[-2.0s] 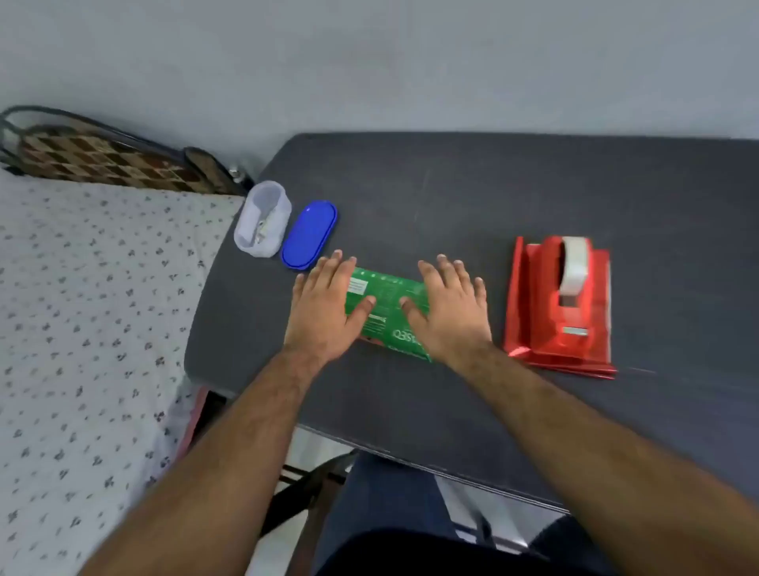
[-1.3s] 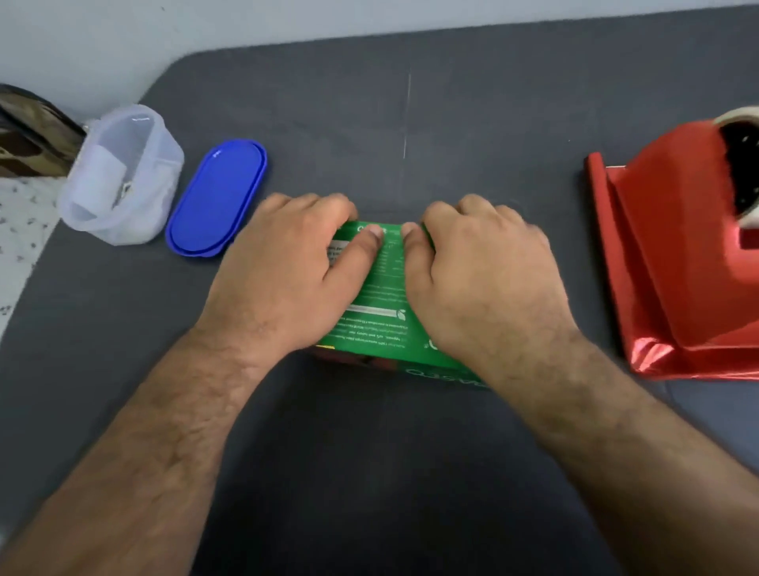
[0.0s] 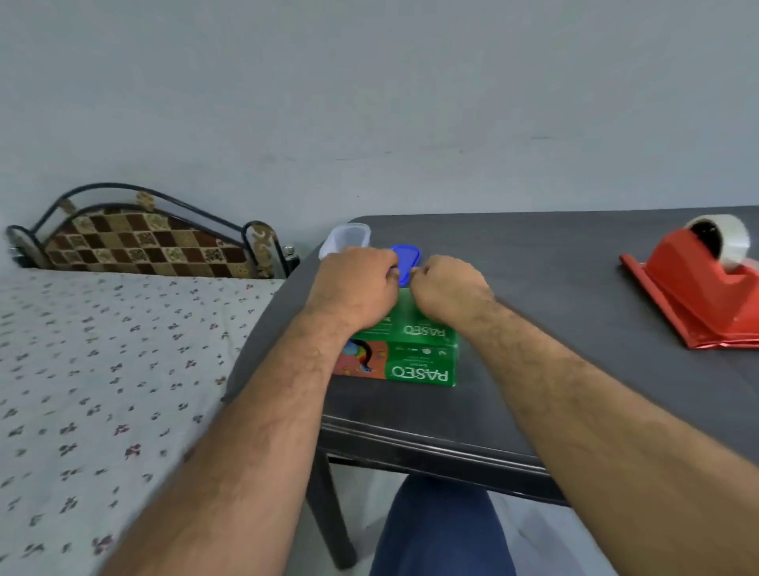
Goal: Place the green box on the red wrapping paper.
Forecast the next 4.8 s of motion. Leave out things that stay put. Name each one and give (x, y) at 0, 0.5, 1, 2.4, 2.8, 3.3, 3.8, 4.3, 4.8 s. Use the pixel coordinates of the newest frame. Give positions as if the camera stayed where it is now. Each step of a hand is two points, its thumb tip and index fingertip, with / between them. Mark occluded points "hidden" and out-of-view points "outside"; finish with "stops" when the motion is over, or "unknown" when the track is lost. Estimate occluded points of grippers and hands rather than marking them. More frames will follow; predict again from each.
red foil wrapping paper: (688, 311) (688, 311) (683, 315) (688, 246) (625, 244) (632, 296) (668, 306) (691, 333) (664, 282)
red tape dispenser: (709, 276) (709, 267) (721, 273) outside stops
left hand: (394, 264)/(389, 274) (663, 292)/(663, 286) (754, 346)/(727, 328) (605, 263)/(610, 259) (546, 263)/(552, 259) (596, 280)/(579, 238) (574, 255)/(572, 259) (594, 285)/(590, 308) (574, 309)/(571, 320)
right hand: (417, 275)/(424, 287) (702, 286)/outside (712, 295)/outside outside (690, 300)/(698, 286) (707, 334)/(703, 320) (676, 273)/(699, 236) (677, 258)/(651, 252) (721, 357)/(671, 331)

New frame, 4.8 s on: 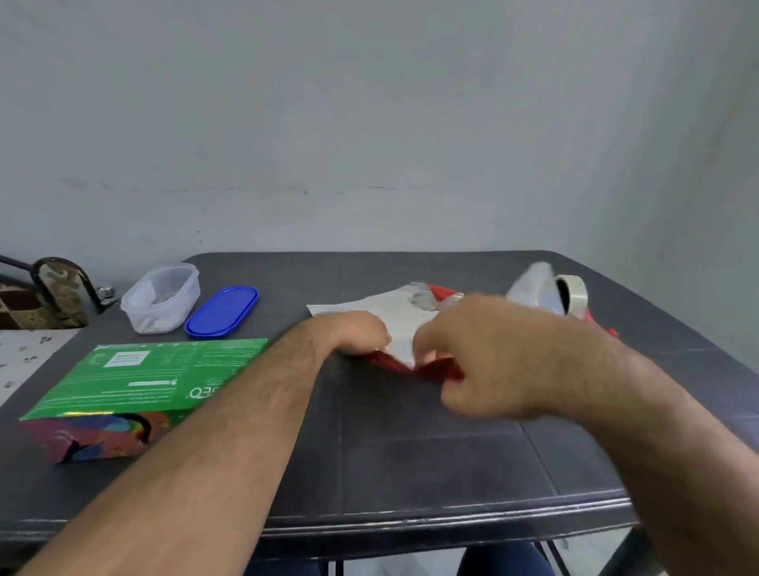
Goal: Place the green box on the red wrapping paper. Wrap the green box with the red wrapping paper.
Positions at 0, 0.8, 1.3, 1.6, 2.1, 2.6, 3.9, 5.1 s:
green Paseo tissue box: (140, 392) (140, 392) (140, 392) (178, 406) (275, 349) (417, 352) (425, 346) (425, 346)
red foil wrapping paper: (421, 327) (415, 398) (417, 404) (417, 404) (417, 404) (417, 404) (433, 406) (425, 403)
left hand: (385, 348)/(383, 358) (397, 380)/(384, 351) (292, 383)/(322, 312) (226, 449)/(267, 334) (316, 387)/(331, 275) (473, 378)/(467, 295) (422, 306)/(400, 282) (431, 326)/(439, 306)
right hand: (442, 396)/(416, 374) (416, 401)/(395, 360) (360, 376)/(358, 344) (338, 410)/(322, 381) (396, 375)/(387, 358) (464, 306)/(460, 329) (483, 291)/(491, 308) (451, 310)/(446, 294)

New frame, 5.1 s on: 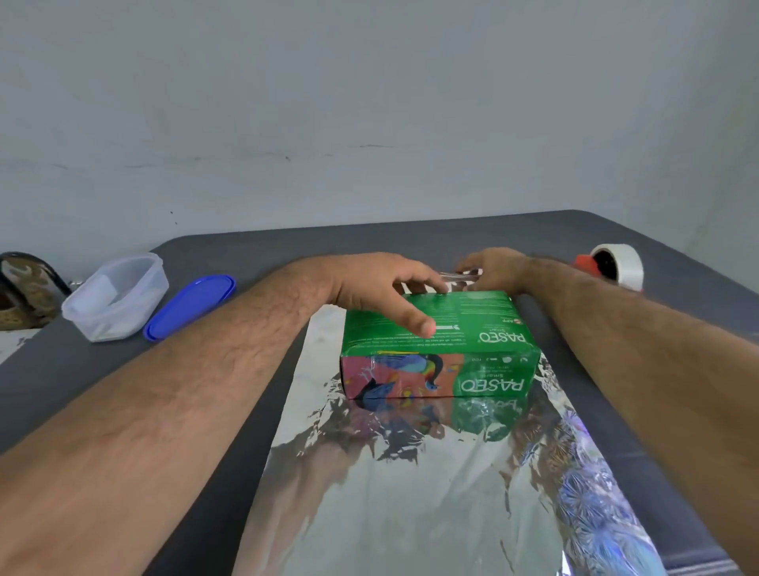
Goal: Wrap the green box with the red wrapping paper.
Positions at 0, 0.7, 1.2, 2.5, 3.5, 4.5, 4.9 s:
red foil wrapping paper: (433, 410) (429, 400) (430, 399) (440, 466) (443, 466) (437, 454) (441, 454)
left hand: (433, 329)/(446, 295) (410, 254)/(398, 249) (339, 275)/(350, 274) (371, 338)/(373, 296) (433, 361)/(414, 332) (431, 364)/(421, 332) (427, 364)/(420, 331)
right hand: (462, 293)/(456, 272) (475, 287)/(471, 280) (506, 243)/(476, 240) (460, 366)/(438, 311) (464, 365)/(449, 320) (668, 320)/(668, 314) (680, 312)/(694, 306)

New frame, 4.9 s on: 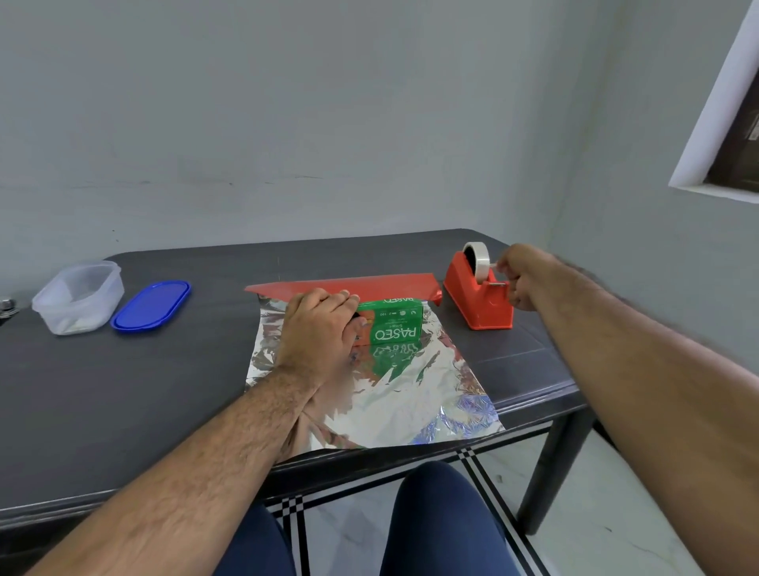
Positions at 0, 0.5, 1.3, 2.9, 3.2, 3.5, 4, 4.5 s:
red foil wrapping paper: (368, 360) (369, 362) (375, 370) (343, 372) (341, 373) (342, 372) (349, 373) (351, 373)
piece of clear tape: hidden (496, 283) (396, 258) hidden (351, 303) (353, 301) (355, 306) hidden
left hand: (357, 318)/(351, 298) (357, 318)/(349, 297) (352, 317)/(355, 295) (335, 315)/(347, 309) stops
right hand: (502, 274)/(505, 268) (500, 284)/(511, 289) (391, 263)/(403, 267) unknown

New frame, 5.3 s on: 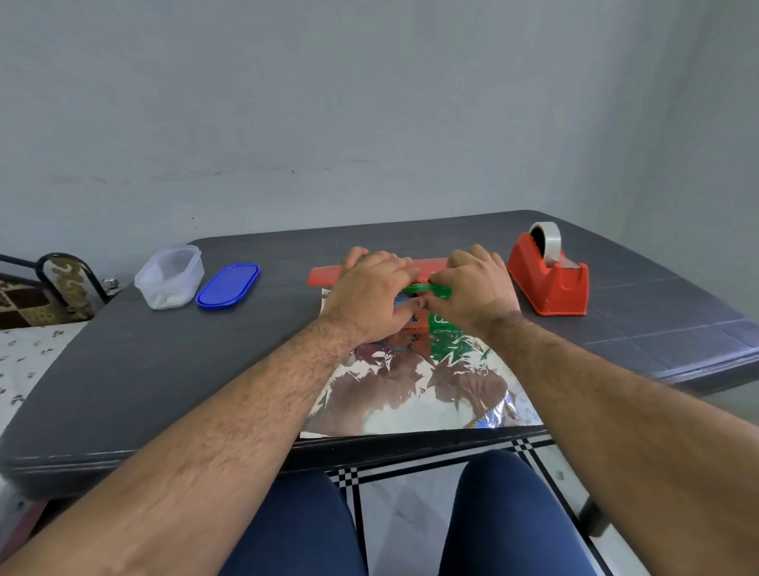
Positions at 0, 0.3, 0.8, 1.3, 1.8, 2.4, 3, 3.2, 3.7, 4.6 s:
red foil wrapping paper: (415, 353) (421, 352) (429, 345) (426, 345) (426, 345) (426, 345) (426, 345) (426, 345) (426, 345) (434, 350)
piece of clear tape: hidden hidden hidden hidden (569, 266) (574, 279) (485, 202) (441, 201) (410, 217) (467, 271)
left hand: (422, 300)/(410, 273) (422, 296)/(408, 282) (490, 277)/(484, 278) (567, 268)/(559, 268) (562, 271)/(560, 269) (545, 267)/(549, 278) (468, 219)/(468, 218) (432, 198)/(422, 216) (406, 228)/(405, 229) (454, 269)/(454, 275)
right hand: (418, 293)/(431, 281) (417, 297)/(431, 284) (551, 242)/(560, 260) (566, 271)/(567, 264) (578, 272)/(578, 267) (572, 278)/(583, 282) (483, 196)/(482, 197) (446, 198)/(445, 198) (413, 207)/(419, 214) (486, 290)/(478, 271)

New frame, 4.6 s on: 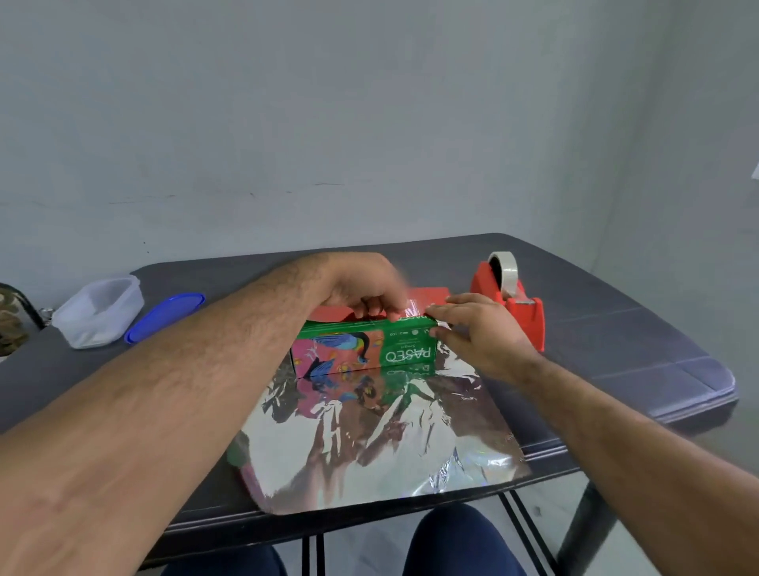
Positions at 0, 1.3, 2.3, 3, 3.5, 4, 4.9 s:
piece of clear tape: hidden hidden hidden hidden (520, 309) (524, 325) (311, 270)
left hand: (398, 306)/(398, 313) (407, 314)/(392, 306) (410, 297)/(377, 292) (515, 313)/(505, 307) (518, 315)/(499, 317) (486, 315)/(493, 322) (300, 283)/(299, 285)
right hand: (435, 328)/(428, 306) (436, 327)/(433, 307) (433, 327)/(438, 315) (528, 297)/(537, 283) (522, 311)/(531, 311) (524, 329)/(537, 326) (357, 280)/(373, 282)

